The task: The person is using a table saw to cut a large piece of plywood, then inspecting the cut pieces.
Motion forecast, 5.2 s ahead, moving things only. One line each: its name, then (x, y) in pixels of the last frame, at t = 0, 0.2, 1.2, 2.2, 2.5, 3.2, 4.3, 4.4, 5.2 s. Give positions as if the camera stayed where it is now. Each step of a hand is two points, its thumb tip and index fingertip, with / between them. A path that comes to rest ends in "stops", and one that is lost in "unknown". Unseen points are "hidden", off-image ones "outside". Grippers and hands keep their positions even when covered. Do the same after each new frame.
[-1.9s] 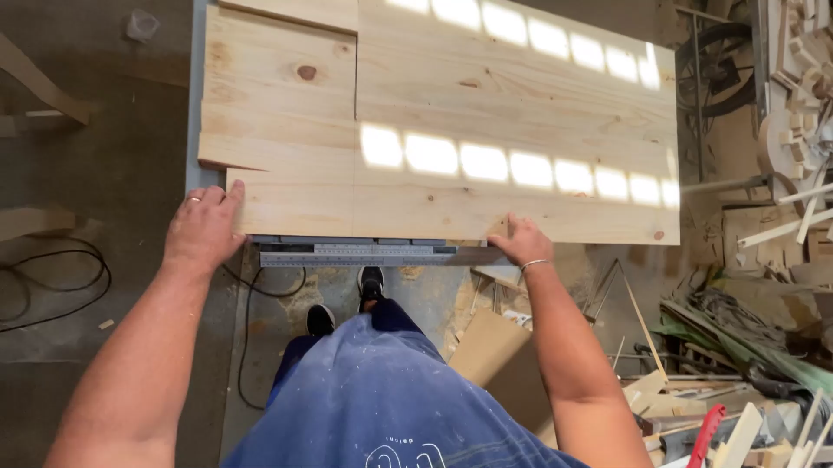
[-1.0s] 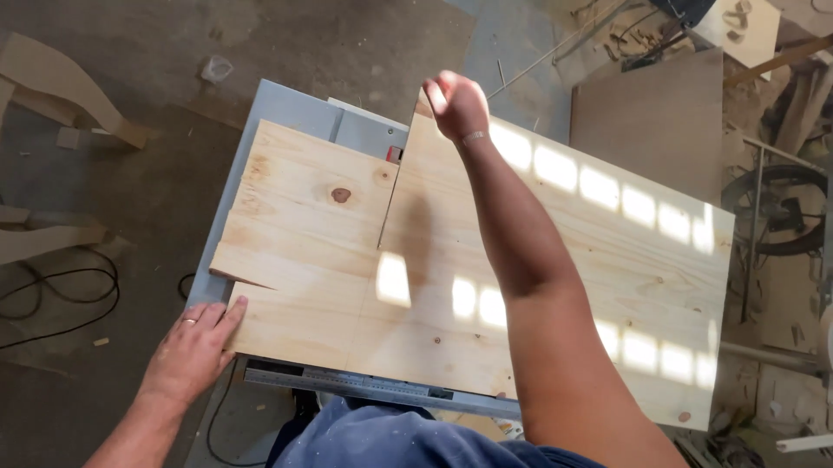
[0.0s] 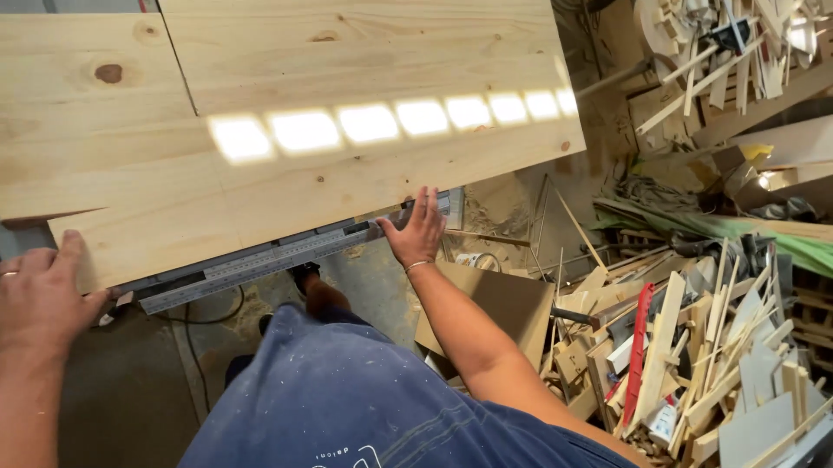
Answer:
left hand: (109, 296)/(69, 234) (112, 293)/(77, 230) (124, 295)/(85, 234) (123, 296)/(83, 234) (123, 295)/(82, 234) (123, 292)/(81, 231) (124, 286)/(80, 226) (123, 285)/(80, 225) (123, 281)/(78, 219)
right hand: (378, 219)/(425, 187) (362, 223)/(388, 191) (397, 212)/(397, 183) (413, 207)/(418, 164) (411, 207)/(418, 164) (411, 206)/(418, 163) (412, 200)/(416, 158) stops

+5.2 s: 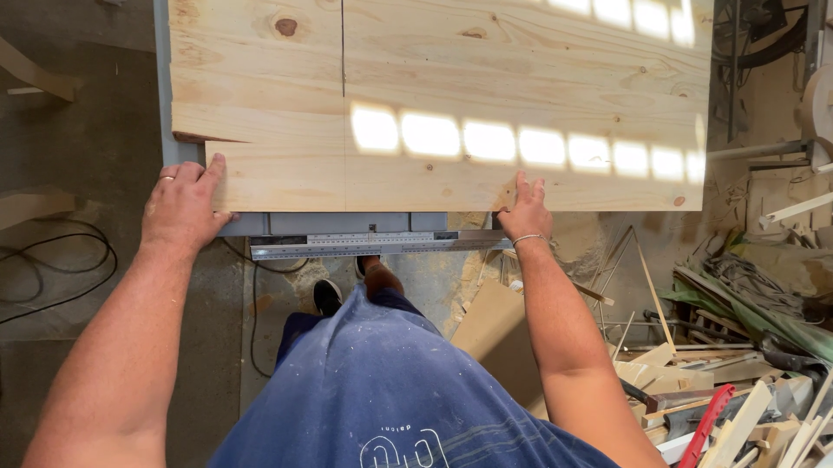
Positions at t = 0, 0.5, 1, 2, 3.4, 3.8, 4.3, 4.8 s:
large pine wood panel: (449, 91) (449, 88) (447, 86) (447, 83) (444, 78) stops
left hand: (234, 219)/(217, 156) (234, 215)/(216, 152) (233, 213)/(216, 149) (233, 208)/(216, 144) (233, 199)/(214, 134) (231, 197)/(214, 132) (233, 193)/(215, 129) (232, 190)/(214, 126)
right hand: (504, 213)/(521, 174) (503, 210)/(521, 171) (504, 207)/(521, 169) (504, 203)/(522, 163) (504, 195)/(521, 156) (505, 194)/(521, 154) stops

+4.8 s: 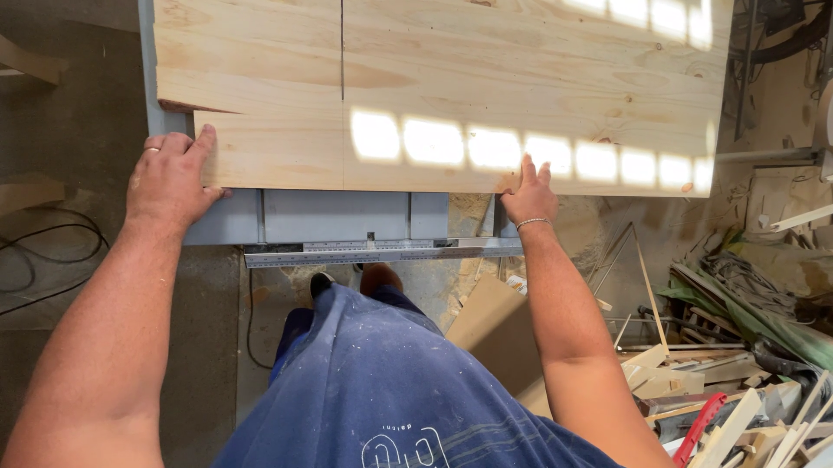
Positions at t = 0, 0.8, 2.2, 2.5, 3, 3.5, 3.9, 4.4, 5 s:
left hand: (226, 195)/(207, 128) (227, 190)/(207, 122) (227, 184)/(206, 114) (226, 182)/(206, 112) (226, 180)/(206, 107) (227, 176)/(205, 104) (226, 172)/(205, 102) (225, 169)/(204, 98) (226, 166)/(204, 94)
right hand: (509, 195)/(527, 157) (510, 191)/(527, 155) (511, 183)/(525, 153) (511, 181)/(525, 153) (513, 180)/(525, 153) (511, 176)/(527, 146) (511, 173)/(530, 139) (511, 170)/(531, 134) (513, 171)/(530, 132)

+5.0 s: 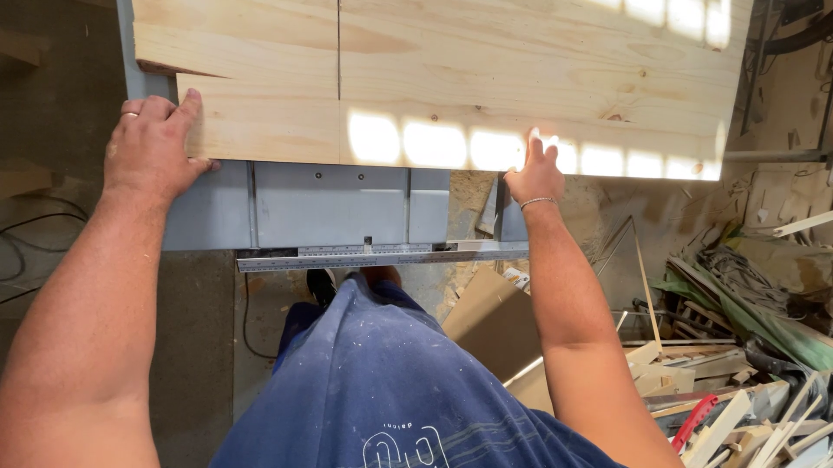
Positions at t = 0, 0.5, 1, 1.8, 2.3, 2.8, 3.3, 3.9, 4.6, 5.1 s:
large pine wood panel: (449, 62) (448, 61) (446, 60) (446, 59) (446, 58) (446, 57) (446, 56) (453, 35) (448, 43) (448, 45)
left hand: (216, 168)/(191, 91) (216, 165)/(191, 88) (215, 162)/(191, 86) (216, 157)/(190, 79) (217, 155)/(191, 78) (217, 154)/(192, 75) (216, 151)/(191, 72) (238, 129)/(225, 64) (215, 145)/(192, 67) (216, 146)/(190, 67)
right hand: (515, 173)/(535, 132) (519, 172)/(533, 129) (520, 172)/(534, 127) (520, 168)/(537, 122) (518, 167)/(536, 120) (519, 165)/(536, 119) (520, 164)/(538, 117) (514, 161)/(538, 120) (524, 161)/(539, 113) (521, 161)/(539, 112)

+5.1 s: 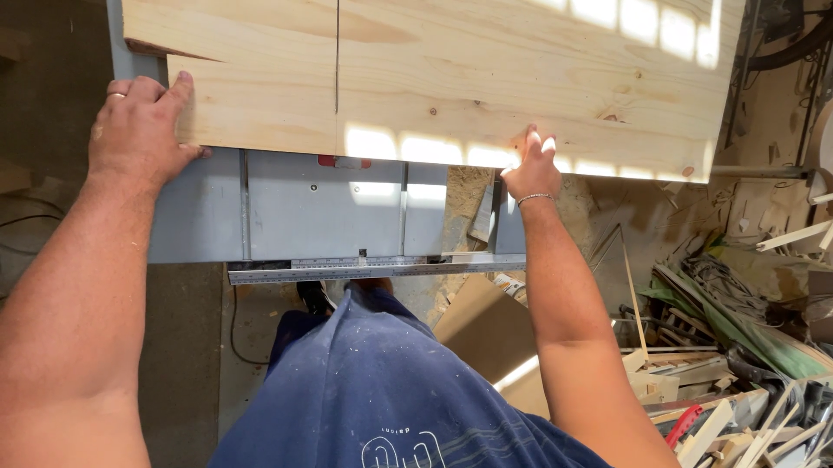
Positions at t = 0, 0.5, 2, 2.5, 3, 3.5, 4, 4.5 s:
left hand: (207, 156)/(182, 76) (210, 155)/(184, 75) (209, 150)/(182, 68) (260, 144)/(185, 69) (268, 147)/(197, 76) (254, 147)/(203, 80) (252, 144)/(211, 78) (259, 149)/(250, 100)
right hand: (515, 174)/(533, 127) (515, 173)/(534, 127) (489, 164)/(534, 123) (491, 165)/(535, 125) (490, 173)/(532, 128) (507, 170)/(531, 128) stops

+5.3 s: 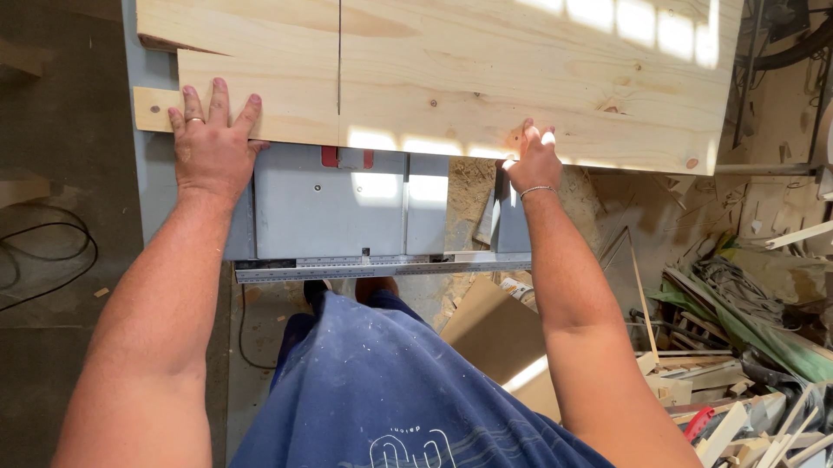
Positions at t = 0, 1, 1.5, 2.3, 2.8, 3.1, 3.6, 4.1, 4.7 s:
left hand: (267, 144)/(256, 98) (268, 142)/(256, 95) (268, 140)/(256, 93) (268, 137)/(256, 90) (268, 135)/(256, 87) (280, 132)/(256, 87) stops
right hand: (515, 165)/(530, 121) (512, 164)/(531, 120) (513, 157)/(531, 118) (513, 153)/(532, 115) (512, 153)/(532, 112) (491, 152)/(533, 114) stops

